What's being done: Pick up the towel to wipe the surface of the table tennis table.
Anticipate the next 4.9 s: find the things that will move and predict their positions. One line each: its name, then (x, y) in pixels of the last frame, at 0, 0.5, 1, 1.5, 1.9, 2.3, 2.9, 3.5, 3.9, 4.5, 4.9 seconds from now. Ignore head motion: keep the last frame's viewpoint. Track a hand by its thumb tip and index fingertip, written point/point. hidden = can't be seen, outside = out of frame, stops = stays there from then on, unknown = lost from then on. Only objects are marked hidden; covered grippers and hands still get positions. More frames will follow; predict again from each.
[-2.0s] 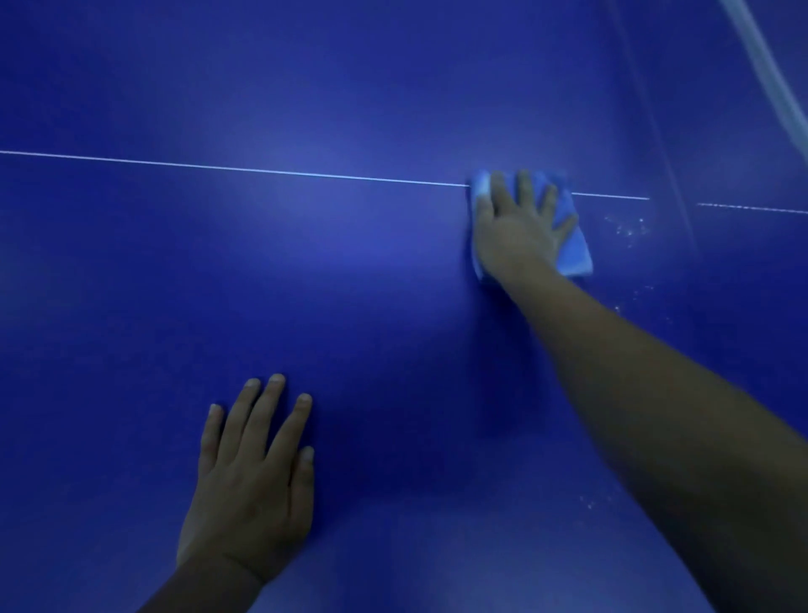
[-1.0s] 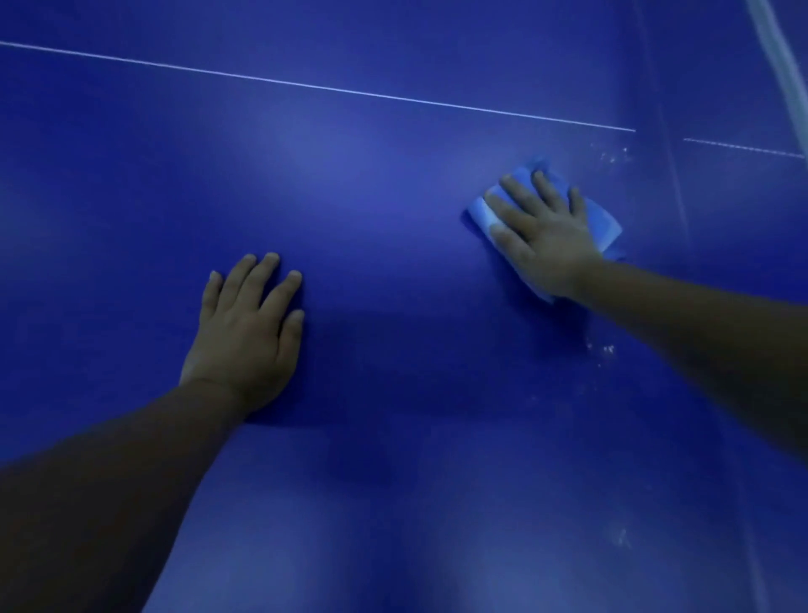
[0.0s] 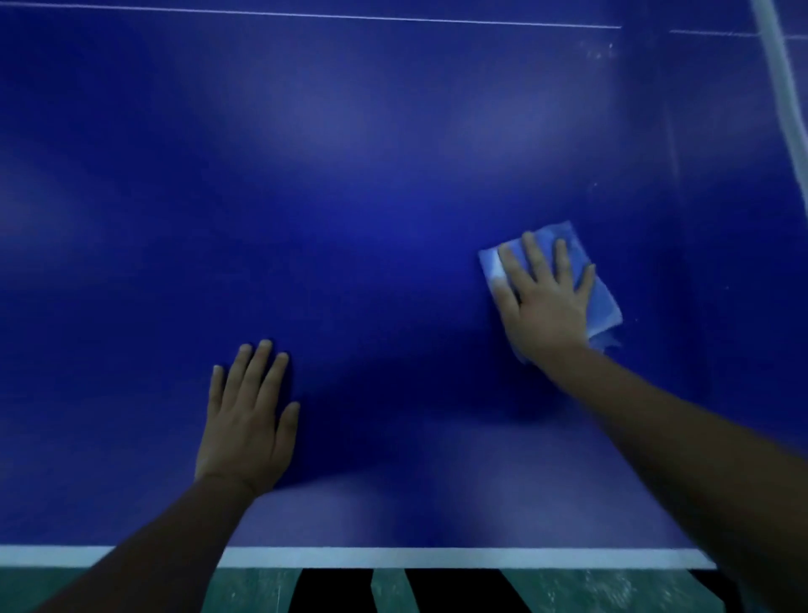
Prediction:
blue towel: (550, 291) (459, 216) (450, 219) (536, 374) (491, 507) (377, 488) (519, 516) (600, 379) (594, 156) (568, 151) (575, 65)
left hand: (295, 398)/(280, 358) (287, 399)/(280, 357) (285, 398)/(279, 357) (289, 401)/(281, 359) (290, 412)/(279, 360) (269, 508)/(262, 454) (281, 513)/(280, 461) (423, 359)/(417, 333) (466, 177)/(448, 144) (468, 174)/(448, 154) (466, 178)/(447, 155)
right hand: (497, 278)/(501, 247) (406, 213)/(405, 182) (410, 229)/(397, 201) (490, 378)/(482, 341) (442, 520)/(435, 470) (319, 505)/(325, 456) (467, 503)/(473, 449) (555, 387)/(536, 355) (553, 150)/(544, 123) (525, 141)/(526, 117) (549, 31)/(565, 16)

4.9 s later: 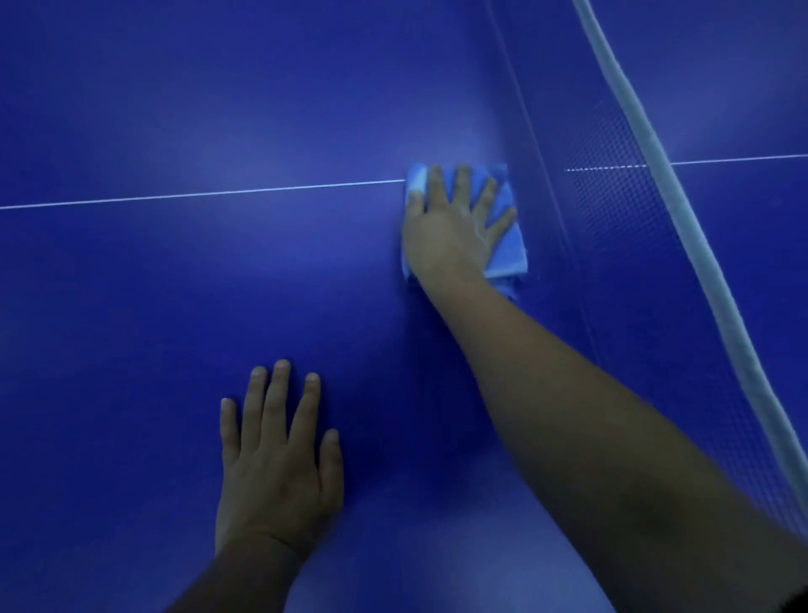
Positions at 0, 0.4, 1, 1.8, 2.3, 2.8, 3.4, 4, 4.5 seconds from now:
blue towel: (463, 225) (480, 208) (508, 218) (614, 600) outside outside outside outside outside
left hand: (328, 432)/(306, 380) (331, 433)/(305, 380) (332, 432)/(307, 380) (356, 552)/(358, 488) outside outside stops
right hand: (422, 194)/(441, 168) (447, 176)/(466, 152) (471, 185)/(492, 163) (580, 541)/(613, 500) outside outside outside outside outside

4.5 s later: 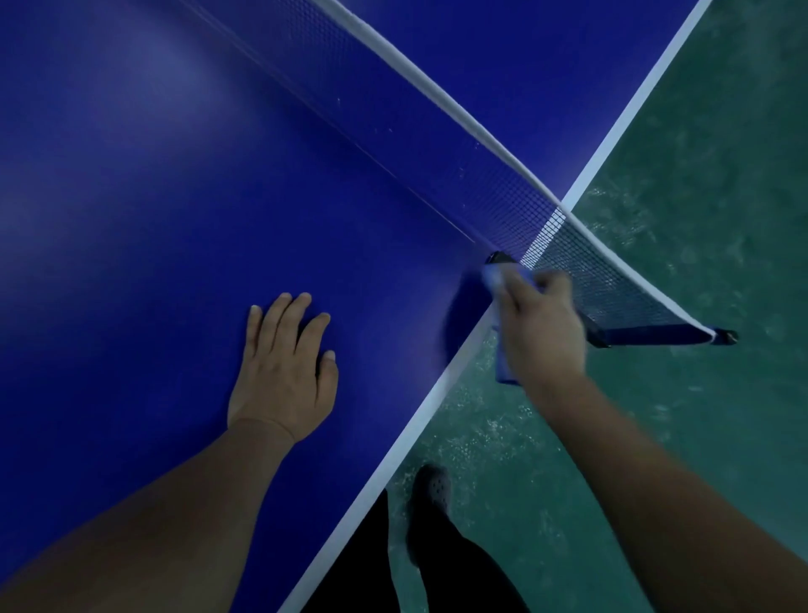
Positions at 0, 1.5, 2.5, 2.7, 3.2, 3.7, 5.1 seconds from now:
blue towel: (513, 324) (487, 301) (529, 333) (483, 311) (465, 271) (444, 282) (314, 128)
left hand: (325, 350)/(316, 319) (320, 346)/(309, 315) (321, 346)/(309, 317) (319, 346)/(308, 318) (320, 346)/(308, 315) (199, 337)/(194, 311) (62, 224)/(38, 212)
right hand: (500, 288)/(499, 281) (468, 283)/(462, 254) (532, 319)/(523, 294) (480, 307)/(470, 276) (442, 248)/(435, 227) (415, 268)/(414, 240) (292, 105)/(290, 70)

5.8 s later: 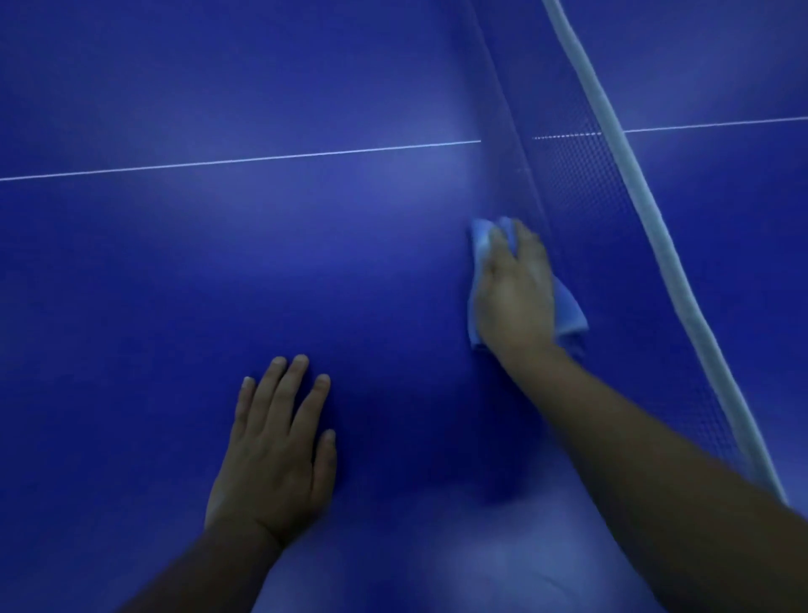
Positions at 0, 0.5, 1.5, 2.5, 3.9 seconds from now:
blue towel: (520, 288) (480, 193) (422, 183) (593, 523) outside
left hand: (327, 428)/(317, 381) (327, 429)/(318, 380) (320, 423)/(308, 371) outside/(239, 588) outside
right hand: (495, 261)/(501, 229) (455, 166)/(462, 139) (375, 165)/(379, 150) (585, 490)/(589, 460) outside

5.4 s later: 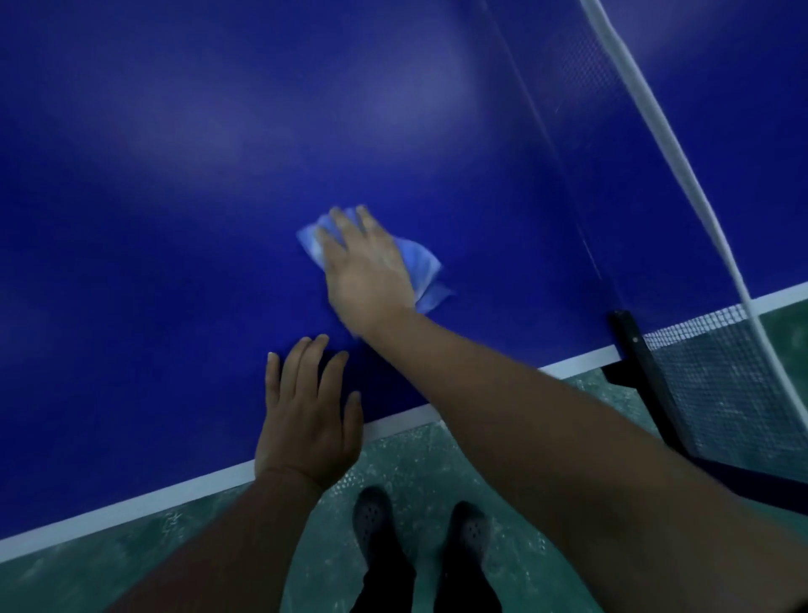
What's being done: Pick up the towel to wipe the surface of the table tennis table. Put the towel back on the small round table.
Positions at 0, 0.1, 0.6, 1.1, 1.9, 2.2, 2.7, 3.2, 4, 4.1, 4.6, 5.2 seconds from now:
blue towel: (375, 265) (439, 253) (484, 291) (601, 346) outside outside outside outside outside outside outside outside
left hand: (351, 389)/(336, 358) (352, 389)/(337, 361) (354, 393)/(336, 362) (355, 395)/(334, 361) (611, 537)/(593, 479) outside outside outside outside outside outside outside
right hand: (343, 266)/(329, 227) (412, 237)/(409, 202) (457, 275)/(459, 243) (580, 326)/(591, 289) outside outside outside outside outside outside outside outside

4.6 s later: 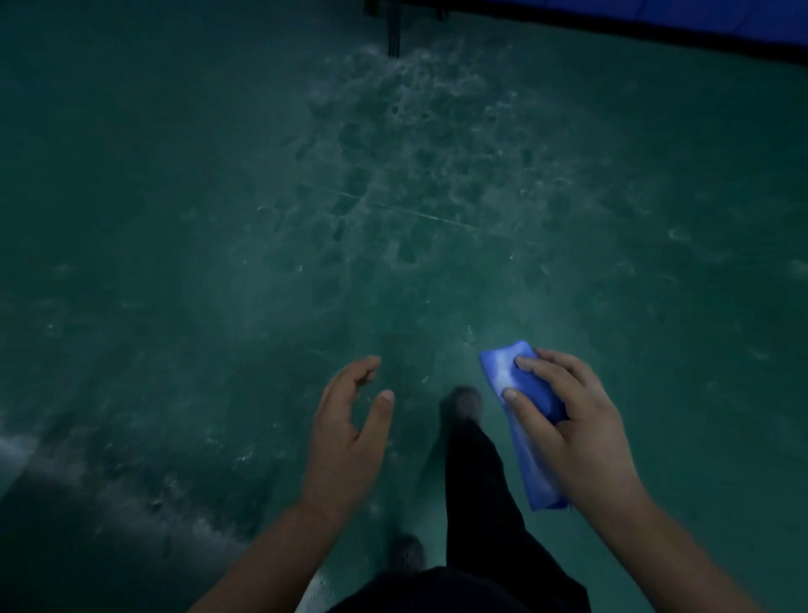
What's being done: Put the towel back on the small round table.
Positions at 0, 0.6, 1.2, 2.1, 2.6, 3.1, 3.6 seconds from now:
blue towel: (529, 422) (470, 78) outside outside outside outside outside
left hand: (384, 393)/(379, 360) (369, 70)/(363, 51) outside outside outside outside outside
right hand: (509, 402)/(513, 372) (457, 70)/(458, 56) outside outside outside outside outside

